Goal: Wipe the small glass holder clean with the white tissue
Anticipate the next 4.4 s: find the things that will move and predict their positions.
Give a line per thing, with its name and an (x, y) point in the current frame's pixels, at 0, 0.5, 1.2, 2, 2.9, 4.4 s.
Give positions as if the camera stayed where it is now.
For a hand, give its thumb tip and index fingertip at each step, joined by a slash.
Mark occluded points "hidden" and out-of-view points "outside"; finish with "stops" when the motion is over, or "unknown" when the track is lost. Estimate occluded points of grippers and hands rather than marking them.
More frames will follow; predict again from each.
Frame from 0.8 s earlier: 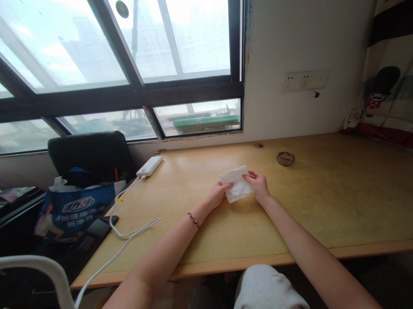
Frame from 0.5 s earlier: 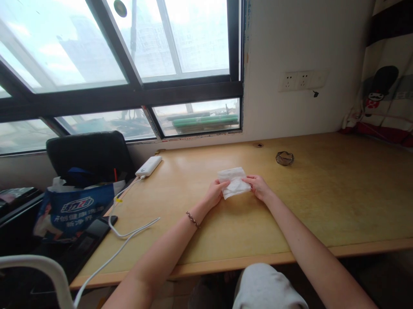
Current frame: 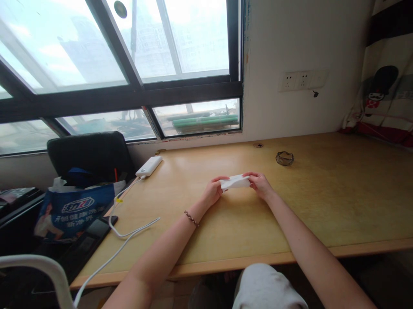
left hand: (226, 184)/(228, 179) (223, 186)/(225, 184) (227, 190)/(233, 190) (238, 191)/(243, 187) (239, 195)/(243, 192) (229, 181)/(233, 182)
right hand: (247, 178)/(245, 176) (249, 176)/(249, 178) (254, 170)/(258, 169) (250, 170)/(251, 170) (247, 170)/(233, 173) (255, 166)/(243, 166)

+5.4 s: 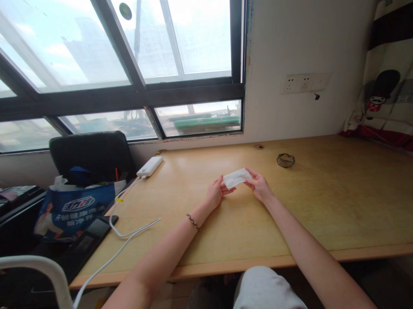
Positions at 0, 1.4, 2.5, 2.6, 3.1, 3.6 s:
white tissue: (237, 178) (245, 181) (311, 197) (310, 199) stops
left hand: (224, 177)/(229, 179) (240, 193)/(245, 191) (195, 258)/(202, 242) (195, 261)/(201, 243) stops
right hand: (246, 180)/(247, 168) (240, 188)/(239, 191) (310, 212)/(302, 202) (310, 213)/(302, 201) (317, 243)/(312, 224) (320, 246)/(311, 229)

